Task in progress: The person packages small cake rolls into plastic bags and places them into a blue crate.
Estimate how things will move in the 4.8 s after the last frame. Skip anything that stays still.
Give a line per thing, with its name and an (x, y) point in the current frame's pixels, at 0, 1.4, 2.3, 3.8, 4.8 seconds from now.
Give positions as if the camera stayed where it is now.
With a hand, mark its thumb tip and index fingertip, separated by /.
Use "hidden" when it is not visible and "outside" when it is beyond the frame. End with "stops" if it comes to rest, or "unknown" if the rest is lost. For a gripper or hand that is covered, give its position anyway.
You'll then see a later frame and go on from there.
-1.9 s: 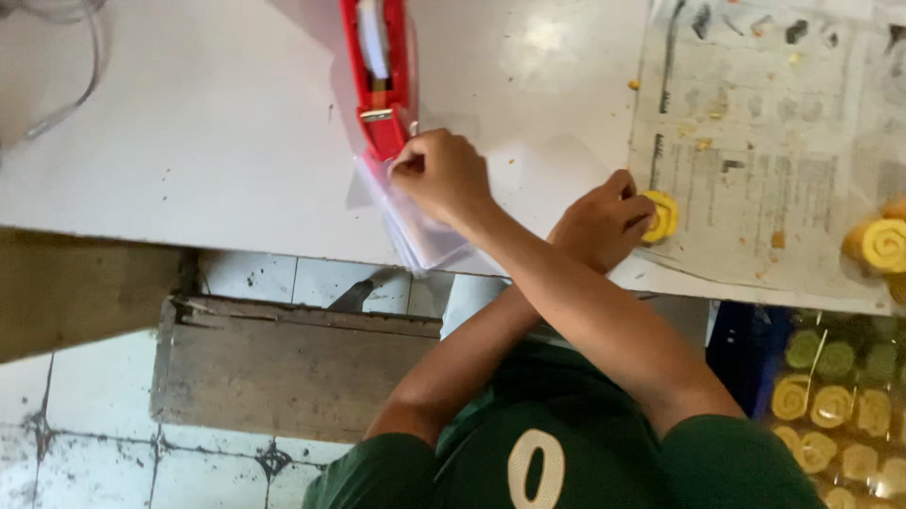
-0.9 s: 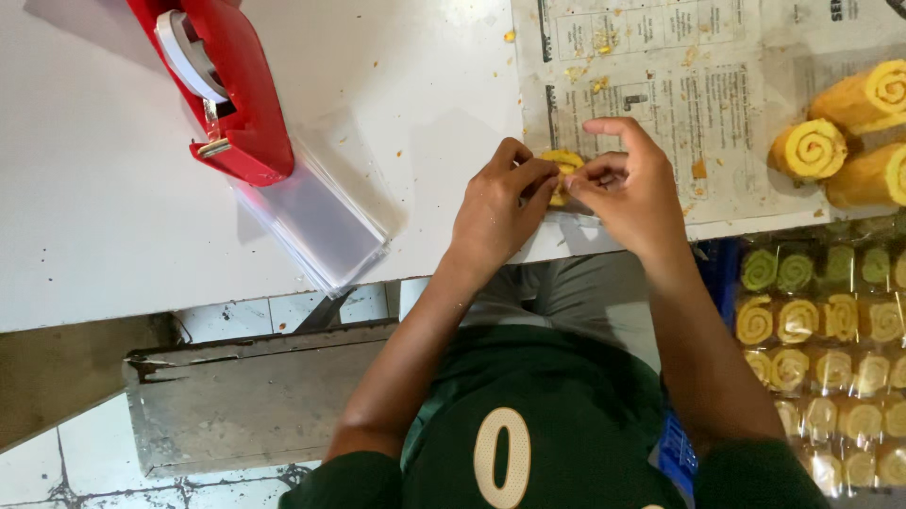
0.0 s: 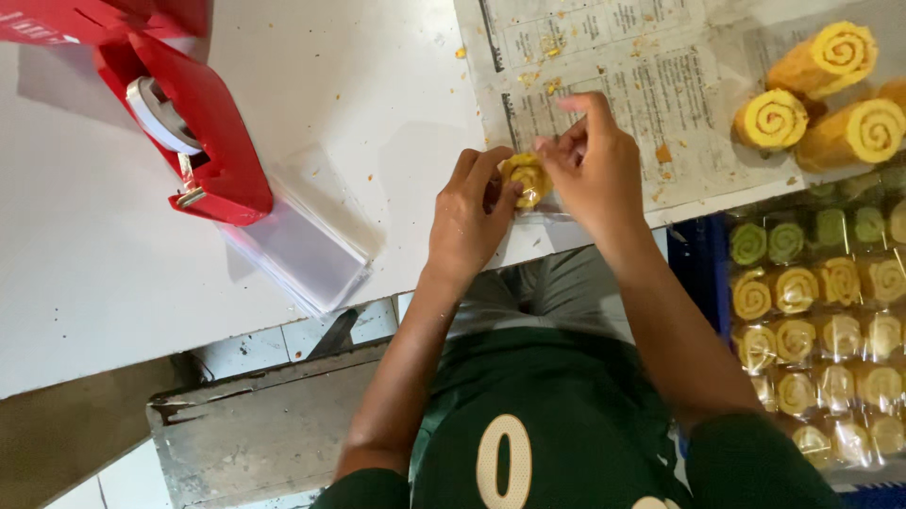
yellow cake roll slice: (525, 180) outside outside hidden hidden
small clear plastic bag: (531, 192) outside outside hidden hidden
small clear plastic bag: hidden hidden hidden (302, 262) (432, 266)
left hand: (515, 185)/(510, 154) (854, 453)/(886, 425) outside (330, 282)/(308, 270) (426, 294)/(437, 288)
right hand: (545, 146)/(562, 109) outside outside (404, 264)/(398, 244) (423, 217)/(426, 171)

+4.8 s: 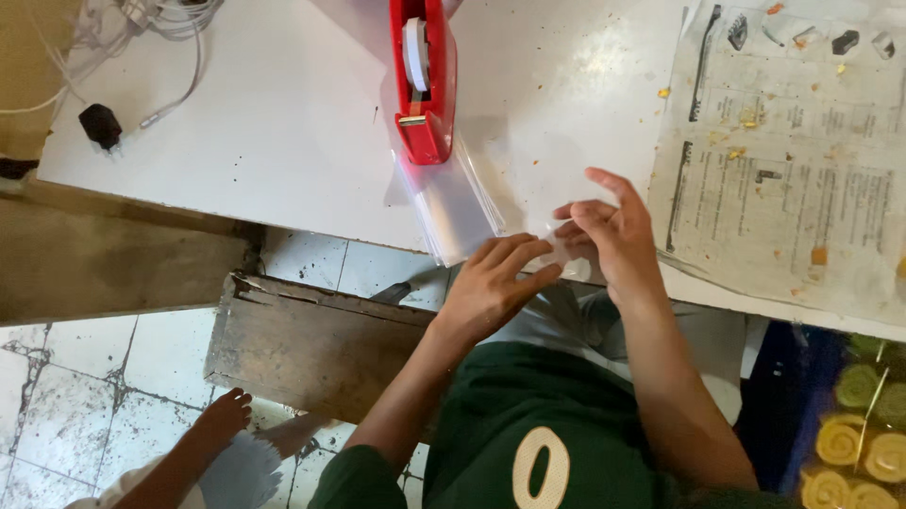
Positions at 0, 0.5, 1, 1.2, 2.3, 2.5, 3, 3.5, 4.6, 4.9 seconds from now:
yellow cake roll slice: outside outside outside outside (677, 219) (677, 218) (672, 217) (671, 216) (665, 214) (665, 212)
small clear plastic bag: (562, 250) (694, 251) (674, 253) (673, 252) (652, 233) (655, 230) (671, 233) (661, 231) stops
left hand: (549, 270)/(562, 269) (672, 257)/(671, 236) (672, 255)/(661, 248) (668, 247)/(660, 244) (627, 218)/(627, 203) (620, 214)/(632, 180) (628, 213)/(642, 186) (624, 204)/(633, 183) (653, 214)/(656, 206) (650, 215)/(652, 207)
right hand: (576, 206)/(588, 173) (735, 238)/(806, 210) outside outside (646, 244)/(704, 194) (648, 239)/(692, 199) (699, 249)/(721, 232) (686, 231)/(683, 219) (663, 224)/(673, 204) (658, 223)/(679, 190)

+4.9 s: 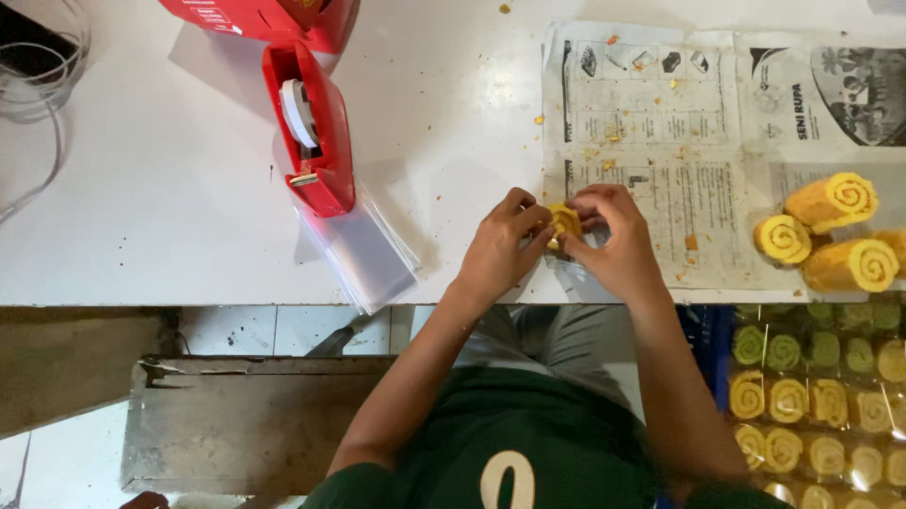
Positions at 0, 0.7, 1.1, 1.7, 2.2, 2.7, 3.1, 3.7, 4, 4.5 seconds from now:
yellow cake roll slice: (561, 225) (559, 225) (576, 216) (566, 216) (561, 216) (555, 217) (560, 216) (555, 223) (560, 224) (679, 290)
small clear plastic bag: (563, 240) (561, 224) (577, 215) (569, 219) (566, 227) (563, 236) (567, 233) (563, 236) (563, 235) (666, 289)
left hand: (550, 229)/(549, 222) (528, 229)/(523, 219) (562, 222)/(554, 215) (558, 222)/(555, 218) (551, 237)/(546, 225) (548, 231)/(548, 222) (551, 231)/(551, 218) (546, 234)/(549, 201) (542, 233)/(541, 199) (659, 300)/(659, 252)
right hand: (558, 235)/(569, 203) (356, 167)/(357, 168) (307, 163)/(311, 165) (320, 188)/(330, 190) (486, 219)/(491, 203) (563, 227)/(567, 214) (561, 226)/(569, 218) (561, 199)/(589, 168) (569, 231)/(582, 218) (660, 305)/(692, 267)

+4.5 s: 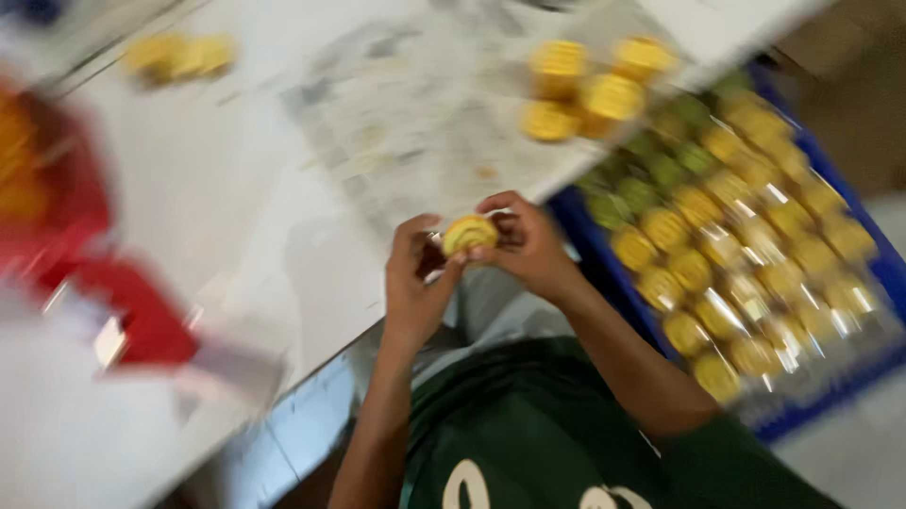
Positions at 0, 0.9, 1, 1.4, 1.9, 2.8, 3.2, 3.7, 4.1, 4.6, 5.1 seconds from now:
yellow cake roll slice: (470, 238) (855, 298) (863, 294) (867, 285) hidden hidden hidden hidden hidden hidden hidden
small clear plastic bag: (466, 242) (855, 300) (863, 296) (867, 287) hidden hidden hidden hidden hidden hidden hidden
small clear plastic bag: hidden hidden hidden hidden hidden (216, 380) (224, 373) (227, 375) (350, 295) (389, 253) (377, 257)
left hand: (461, 255)/(435, 220) (791, 358)/(824, 333) (820, 362)/(866, 328) (826, 359)/(854, 325) (730, 297)/(742, 267) (252, 377)/(234, 376) (260, 369)/(239, 369) (216, 370)/(219, 374) (333, 311)/(338, 302) (362, 266)/(356, 255) (361, 266)/(363, 250)
right hand: (470, 256)/(480, 209) (854, 305)/outside (863, 299)/outside (886, 297)/outside (836, 237)/(836, 219) (353, 288)/(344, 258) (358, 284)/(347, 256) (357, 285)/(344, 260) (372, 226)/(358, 218) (418, 236)/(410, 209) (530, 147)/(560, 101)

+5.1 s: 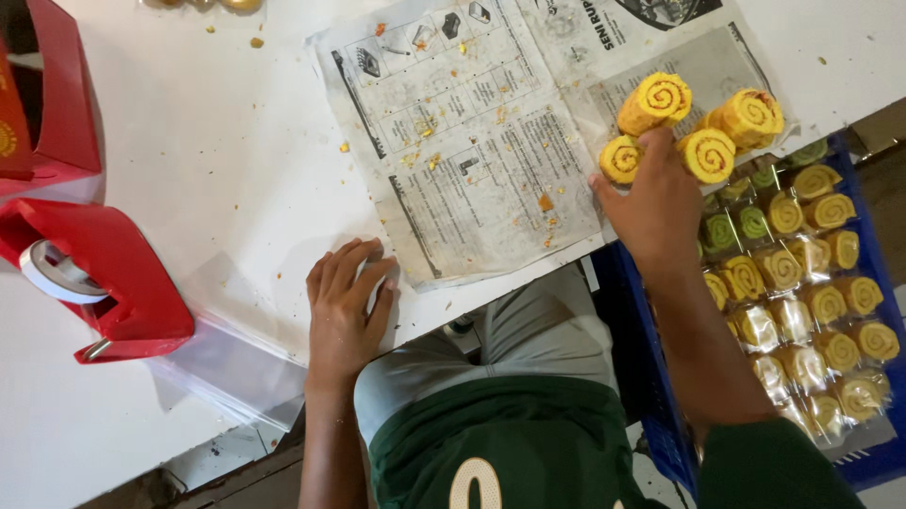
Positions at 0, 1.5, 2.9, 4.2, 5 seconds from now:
yellow cake roll slice: (621, 160) (399, 263) (406, 258) (438, 224) (427, 247)
small clear plastic bag: (408, 276) (407, 277) (417, 272) (435, 230) (426, 255)
left hand: (389, 282)/(394, 265) (359, 275)/(341, 241) (387, 263)/(391, 253) (419, 255)/(414, 247) (415, 256)/(413, 251)
right hand: (596, 181)/(647, 141) (413, 270)/(416, 222) (416, 255)/(413, 244) (70, 329)/(85, 327) (149, 383)/(161, 372)

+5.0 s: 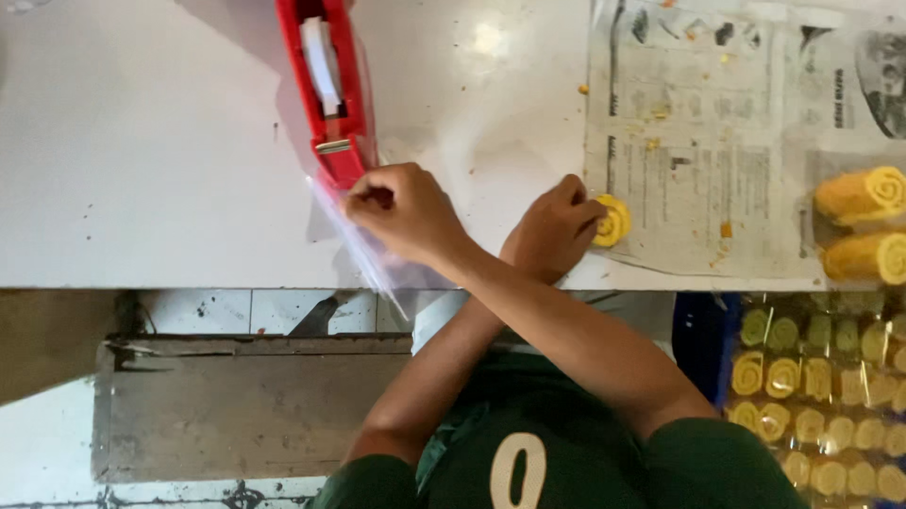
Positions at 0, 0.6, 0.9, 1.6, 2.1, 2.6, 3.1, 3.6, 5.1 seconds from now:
small clear plastic bag: (610, 226) (621, 232) (628, 232) (626, 232) (631, 232) (626, 229) stops
left hand: (597, 223)/(599, 217) (603, 222)/(617, 212) (593, 209)/(604, 193) (598, 219)/(613, 213) (611, 229)/(617, 216) stops
right hand: (347, 212)/(350, 207) (632, 224)/(667, 181) (664, 225)/(675, 185) (630, 225)/(694, 154) (654, 214)/(663, 170) (638, 224)/(650, 199) (638, 223)/(636, 214) (628, 224)/(631, 207) (629, 218)/(658, 158)

